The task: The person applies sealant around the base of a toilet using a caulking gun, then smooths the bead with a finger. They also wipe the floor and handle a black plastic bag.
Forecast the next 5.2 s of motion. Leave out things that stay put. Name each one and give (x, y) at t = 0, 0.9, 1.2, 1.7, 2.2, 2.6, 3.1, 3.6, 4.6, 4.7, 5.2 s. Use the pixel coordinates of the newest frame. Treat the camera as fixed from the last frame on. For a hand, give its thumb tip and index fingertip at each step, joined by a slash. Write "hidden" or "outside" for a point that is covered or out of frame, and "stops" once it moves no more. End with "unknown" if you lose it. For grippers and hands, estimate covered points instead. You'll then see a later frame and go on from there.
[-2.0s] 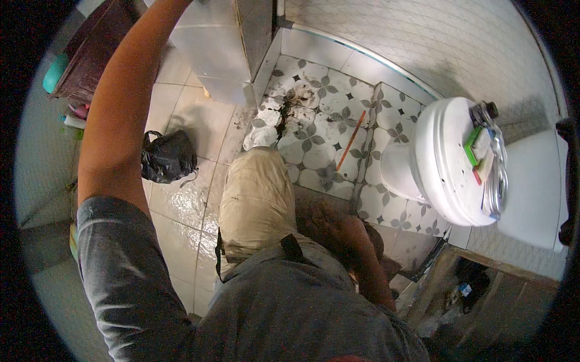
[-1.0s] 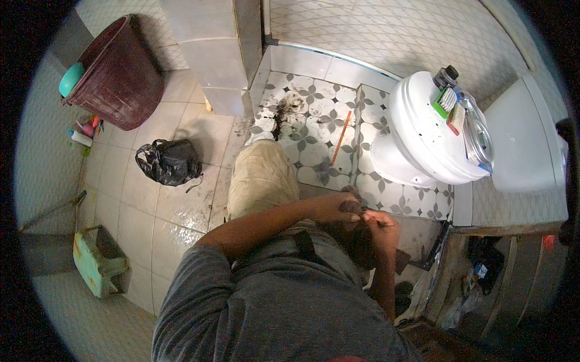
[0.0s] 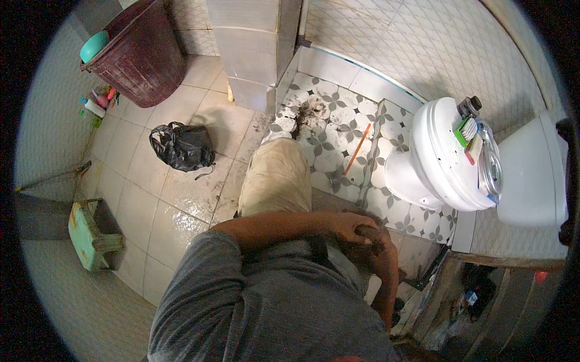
brown cloth rag: (364, 243) (369, 246) (363, 236) (365, 243) (367, 248) (370, 249) (359, 236) (364, 228) (366, 246) stops
left hand: (367, 246)/(375, 236) (380, 229)/(379, 222) (377, 207)/(368, 204) (379, 221)/(383, 220) (376, 239)/(382, 231) (374, 226)/(377, 228) (358, 205)/(358, 216) (371, 202)/(372, 207) (363, 237)/(369, 233) (363, 238)/(369, 234) (371, 235)/(371, 221)
right hand: (366, 243)/(367, 235) (408, 225)/(404, 216) (381, 219)/(377, 207) (394, 220)/(372, 217) (390, 221)/(380, 234) (415, 222)/(408, 211) (356, 238)/(370, 216) (364, 247)/(373, 234) (379, 241)/(389, 217) (369, 241)/(377, 220) (378, 238)/(382, 236)

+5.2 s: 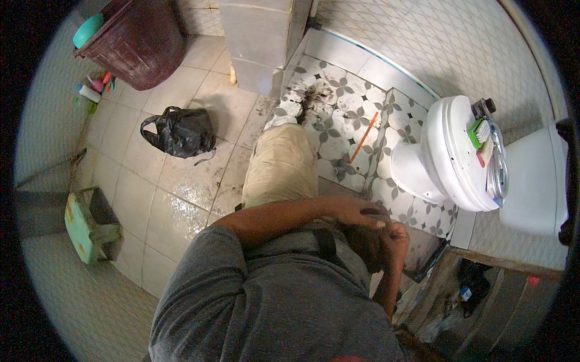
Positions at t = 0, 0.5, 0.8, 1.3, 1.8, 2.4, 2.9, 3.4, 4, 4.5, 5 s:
brown cloth rag: (368, 240) (370, 239) (370, 239) (368, 243) (368, 237) (365, 244) (370, 243) (381, 246) (414, 248) (430, 250) (366, 220)
left hand: (379, 230)/(378, 215) (374, 222)/(380, 216) (378, 220)/(383, 218) (363, 232)/(378, 231) (369, 235)/(381, 219) (372, 238)/(377, 233) (373, 224)/(369, 225) (373, 226)/(371, 226) (396, 198)/(393, 205) (388, 168)/(373, 171) (332, 174)/(327, 167)
right hand: (383, 230)/(386, 229) (381, 233)/(392, 219) (369, 242)/(385, 217) (385, 232)/(383, 215) (378, 231)/(382, 225) (384, 241)/(381, 245) (383, 248)/(388, 248) (394, 249)/(400, 251) (395, 254)/(403, 239) (389, 253)/(401, 241) (505, 202)/(504, 200)

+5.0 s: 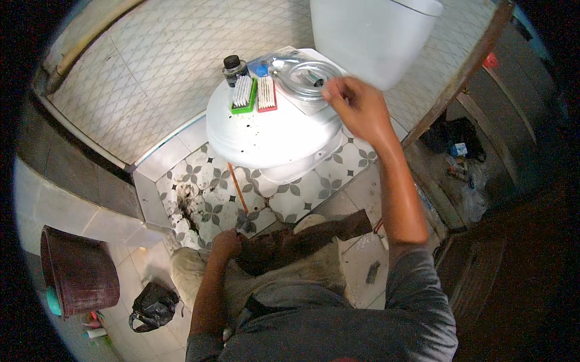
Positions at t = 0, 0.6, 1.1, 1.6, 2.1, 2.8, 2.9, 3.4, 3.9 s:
brown cloth rag: (276, 247) (314, 233) stops
small white round cap: (277, 64) (276, 59) (303, 68) (274, 246) (260, 238) (284, 216) (287, 213) (268, 206) (243, 205)
black caulking gun with sealant tube: (396, 177) (396, 177) (396, 177) (396, 177) (396, 177) (396, 183) (396, 183) (403, 203) (368, 194)
left hand: (240, 238)/(235, 236) (249, 260)/(245, 258) (252, 216)/(250, 210) (266, 246)/(276, 239) (265, 234)/(264, 234) (287, 211)/(284, 210) (289, 209)/(287, 206) (267, 207)/(269, 195) (232, 214)/(239, 193)
right hand: (326, 94)/(332, 90) (271, 70)/(286, 58) (274, 85)/(279, 72) (280, 261)/(281, 217) (396, 205)/(401, 214) (397, 199)/(396, 207) (393, 202)/(396, 208) (398, 229)/(396, 231) (386, 220)/(401, 203)

